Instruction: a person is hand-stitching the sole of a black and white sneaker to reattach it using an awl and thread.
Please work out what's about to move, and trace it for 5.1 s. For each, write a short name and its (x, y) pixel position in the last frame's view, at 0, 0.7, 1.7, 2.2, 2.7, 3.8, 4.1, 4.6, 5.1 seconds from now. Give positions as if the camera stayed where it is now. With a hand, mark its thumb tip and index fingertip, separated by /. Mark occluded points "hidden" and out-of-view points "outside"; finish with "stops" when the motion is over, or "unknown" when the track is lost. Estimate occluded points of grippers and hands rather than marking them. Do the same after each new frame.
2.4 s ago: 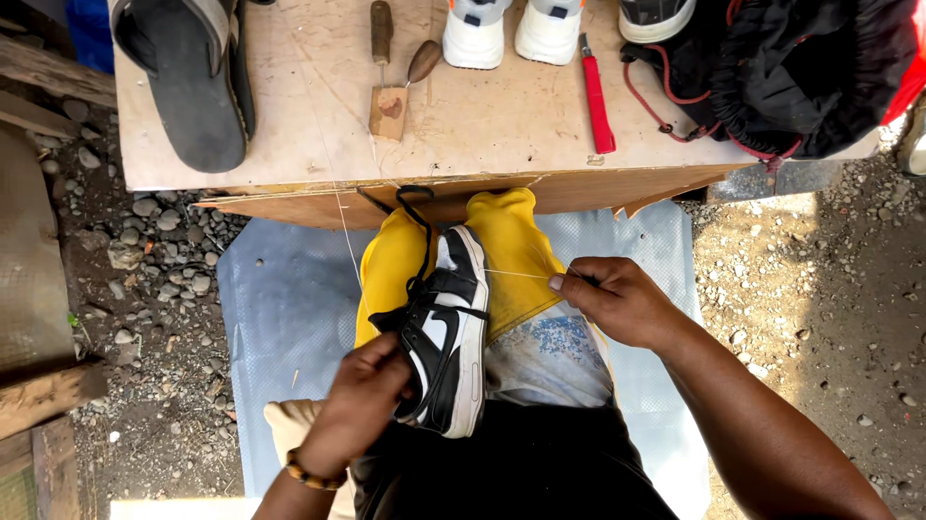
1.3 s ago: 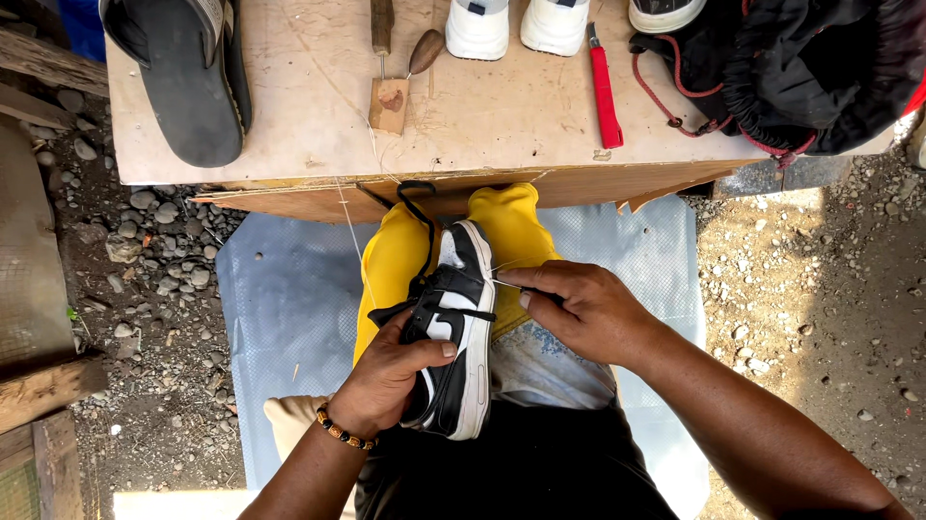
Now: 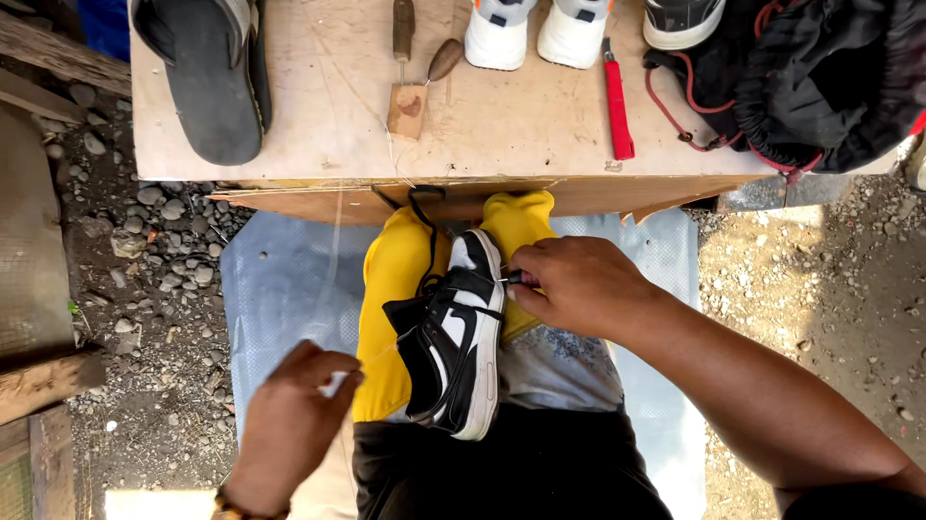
dark-handled stitching awl: (518, 277) (514, 284) (603, 257) (527, 286) (533, 273) (522, 293) (527, 286) (542, 302) (539, 301)
white stitching thread: (379, 351) (373, 257) (536, 268) (365, 331) (399, 334) (413, 363) (408, 366) (513, 259) (513, 259)
left hand: (362, 378)/(360, 374) (454, 337)/(456, 345) (461, 323)/(461, 311) (294, 359)/(310, 335) (384, 346)/(390, 341) (403, 371)/(373, 409) (389, 383)/(384, 408) (468, 348)/(467, 312) (466, 350)/(464, 313)
right hand: (515, 293)/(522, 277) (506, 296)/(534, 288) (606, 261)/(595, 266) (497, 309)/(518, 285) (529, 282)/(514, 266) (485, 302)/(521, 302) (495, 292)/(519, 288) (528, 308)/(503, 282) (532, 306)/(500, 286)

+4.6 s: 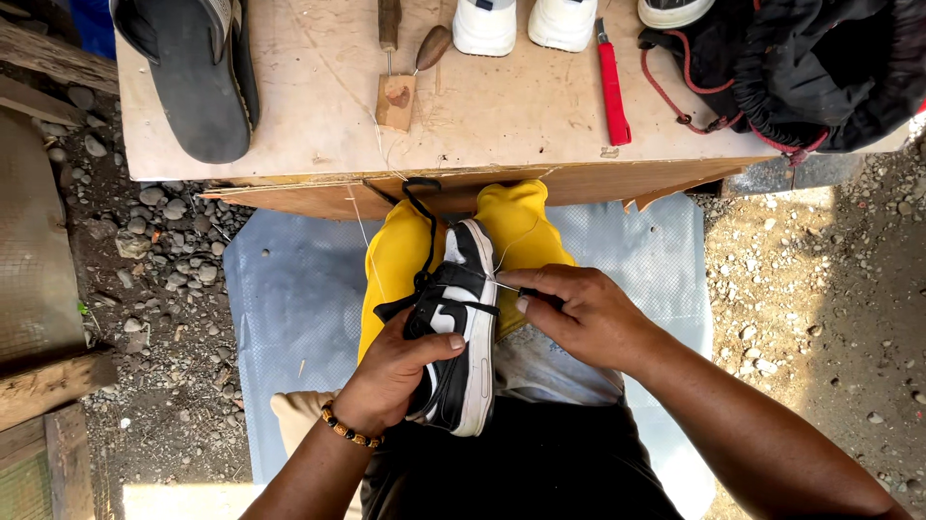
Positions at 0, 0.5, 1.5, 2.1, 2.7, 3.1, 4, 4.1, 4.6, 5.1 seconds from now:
dark-handled stitching awl: (535, 295) (533, 293) hidden (507, 276) (500, 281) (502, 280) (520, 285) (517, 288) (519, 270) (544, 279)
white stitching thread: (506, 251) (506, 251) (506, 251) (378, 356) (360, 239) (352, 255) (357, 254) (365, 327) (367, 333) (405, 356)
left hand: (462, 342)/(462, 306) (460, 344)/(459, 307) (468, 348)/(463, 313) (355, 390)/(309, 387) (403, 348)/(415, 351) (465, 312)/(464, 289) (362, 359)/(387, 324) (292, 352)/(310, 326) (336, 358)/(345, 367) (363, 370)/(371, 378)
right hand: (521, 301)/(496, 275) (526, 298)/(493, 279) (492, 303)/(489, 279) (507, 290)/(511, 273) (498, 289)/(521, 286) (491, 288)/(497, 275) (481, 309)/(515, 288) (481, 312)/(517, 297) (525, 276)/(507, 266) (539, 291)/(525, 287)

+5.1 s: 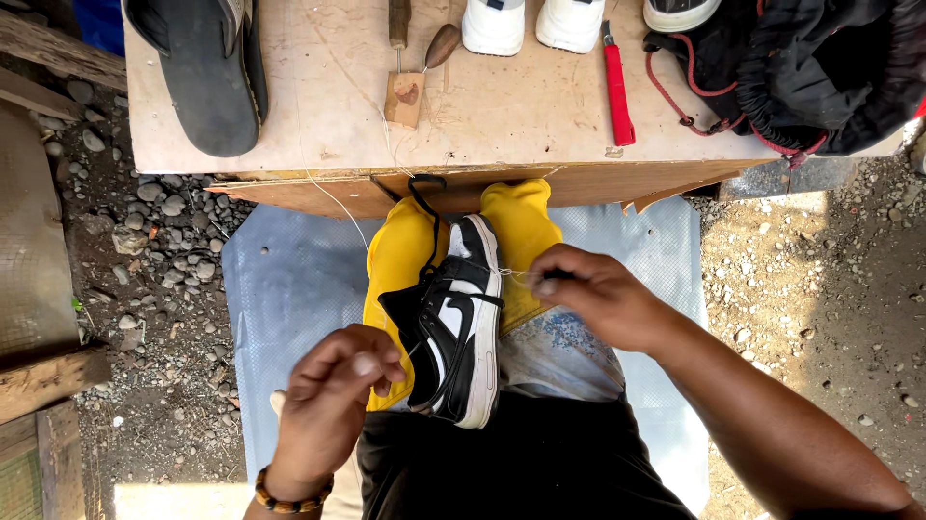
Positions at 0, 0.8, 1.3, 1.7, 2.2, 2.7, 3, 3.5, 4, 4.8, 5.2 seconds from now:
dark-handled stitching awl: (550, 274) (549, 273) (533, 278) (536, 300) (569, 256) (617, 232) (539, 301) (538, 301) (524, 292) (514, 282) (506, 283)
white stitching thread: (414, 348) (502, 269) (337, 284) (379, 250) (379, 250) (379, 250) (379, 250) (379, 250) (379, 250) (377, 337) (411, 255)
left hand: (373, 361)/(381, 369) (428, 360)/(427, 357) (387, 343)/(377, 366) (483, 340)/(482, 313) (477, 335)/(474, 306) (472, 335)/(470, 305) (470, 336)/(470, 303) (470, 336)/(468, 303) (476, 339)/(470, 313) (342, 364)/(346, 350) (420, 342)/(425, 352)
right hand: (545, 286)/(530, 283) (521, 268)/(517, 245) (498, 295)/(526, 284) (503, 321)/(507, 293) (562, 260)/(545, 254) (601, 232)/(621, 221) (522, 308)/(503, 281) (525, 304)/(502, 279) (523, 297)/(502, 292) (512, 295)/(538, 288) (499, 290)/(527, 283)

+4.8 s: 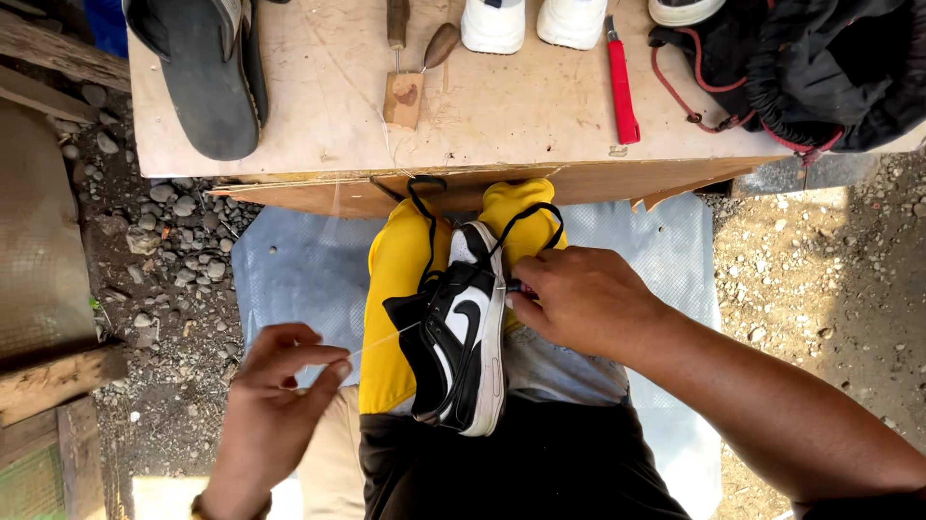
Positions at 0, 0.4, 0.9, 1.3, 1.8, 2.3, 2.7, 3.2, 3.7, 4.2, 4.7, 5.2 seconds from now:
dark-handled stitching awl: (517, 286) (508, 287) (532, 283) (592, 261) (526, 292) (524, 270) (540, 285) (564, 307) (517, 289) (534, 292) (534, 300) (521, 294)
white stitching thread: (379, 341) (412, 259) (376, 255) (544, 269) (385, 358) (401, 345) (500, 271) (511, 281) (417, 379) (375, 253) stops
left hand: (343, 369)/(347, 355) (421, 347)/(426, 357) (471, 308)/(468, 313) (462, 330)/(462, 307) (338, 389)/(349, 349) (380, 358)/(378, 377) (446, 363)/(432, 353) (468, 370)/(453, 331) (398, 404)/(367, 443) (476, 332)/(471, 287) (473, 339)/(470, 305) (482, 343)/(473, 323)
right hand: (515, 299)/(540, 292) (501, 294)/(529, 287) (499, 295)/(552, 280) (587, 265)/(583, 280) (505, 303)/(512, 285) (531, 275)/(514, 261) (612, 258)/(604, 249) (549, 282)/(551, 296) (480, 309)/(526, 297) (533, 301)/(508, 269) (523, 307)/(497, 283) (521, 301)/(506, 295)

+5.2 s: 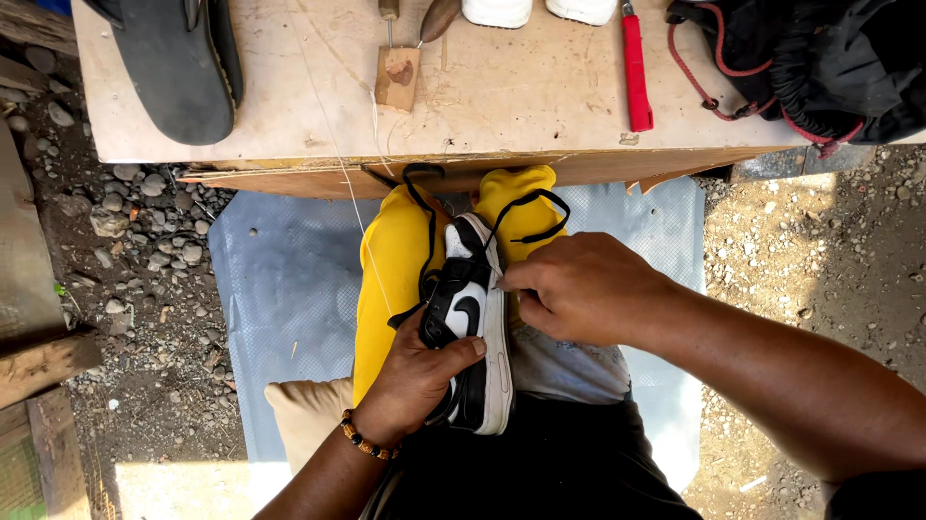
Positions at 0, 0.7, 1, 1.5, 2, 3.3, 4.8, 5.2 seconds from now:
dark-handled stitching awl: (525, 292) (516, 283) (514, 283) (503, 285) (518, 285) (531, 280) (556, 301) (554, 304)
white stitching thread: (369, 253) (369, 253) (382, 363) (415, 281) (397, 259) (398, 330) (514, 296) (517, 296)
left hand: (483, 342)/(473, 321) (462, 342)/(443, 323) (357, 401)/(327, 374) (414, 351)/(427, 341) (479, 311)/(474, 307) (384, 339)/(388, 326) (458, 376)/(446, 370) (458, 376)/(449, 368)
right hand: (526, 301)/(508, 292) (512, 303)/(514, 276) (514, 295)/(520, 278) (507, 296)/(513, 277) (509, 298)/(523, 268) (525, 287)/(507, 271) (545, 308)/(536, 288) (544, 309)/(532, 285)

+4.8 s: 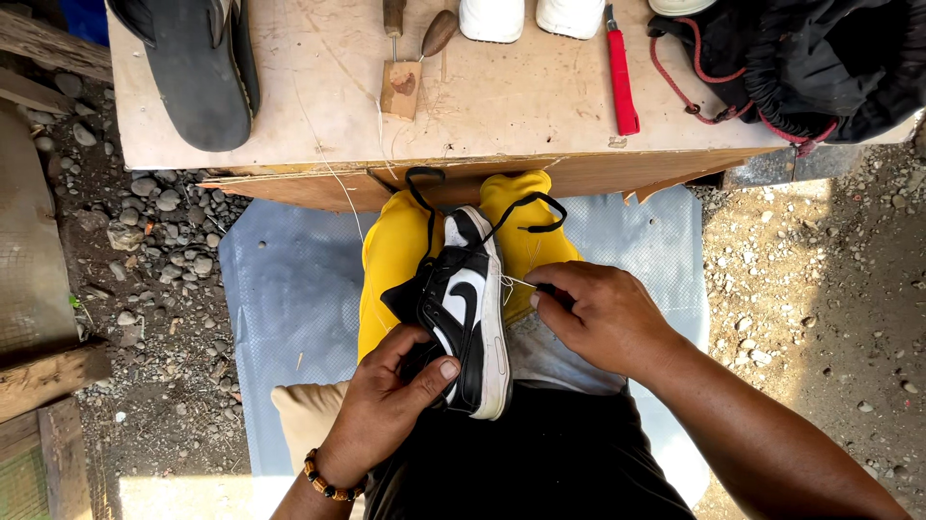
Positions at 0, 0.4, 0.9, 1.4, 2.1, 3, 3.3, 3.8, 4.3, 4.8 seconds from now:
dark-handled stitching awl: (548, 292) (546, 293) (535, 275) (541, 284) (516, 277) (530, 296) (530, 297) (509, 288) (508, 284) (507, 279)
white stitching thread: (508, 286) (510, 286) (507, 278) (503, 269) (354, 265) (376, 256) (376, 256) (376, 256) (376, 256) (387, 347)
left hand: (455, 362)/(444, 359) (455, 362)/(446, 357) (454, 362)/(443, 356) (451, 361)/(449, 367) (416, 351)/(411, 376) (476, 314)/(468, 301) (476, 315)/(468, 304) (472, 327)/(466, 313) (470, 319)/(461, 304) (353, 385)/(321, 367)
right hand: (537, 298)/(529, 280) (536, 298)/(525, 277) (539, 280)/(524, 264) (526, 284)/(512, 234) (473, 303)/(530, 290) (514, 294)/(493, 271) (518, 295)/(495, 274) (506, 295)/(495, 297) (487, 293)/(487, 279) (504, 293)/(505, 275)

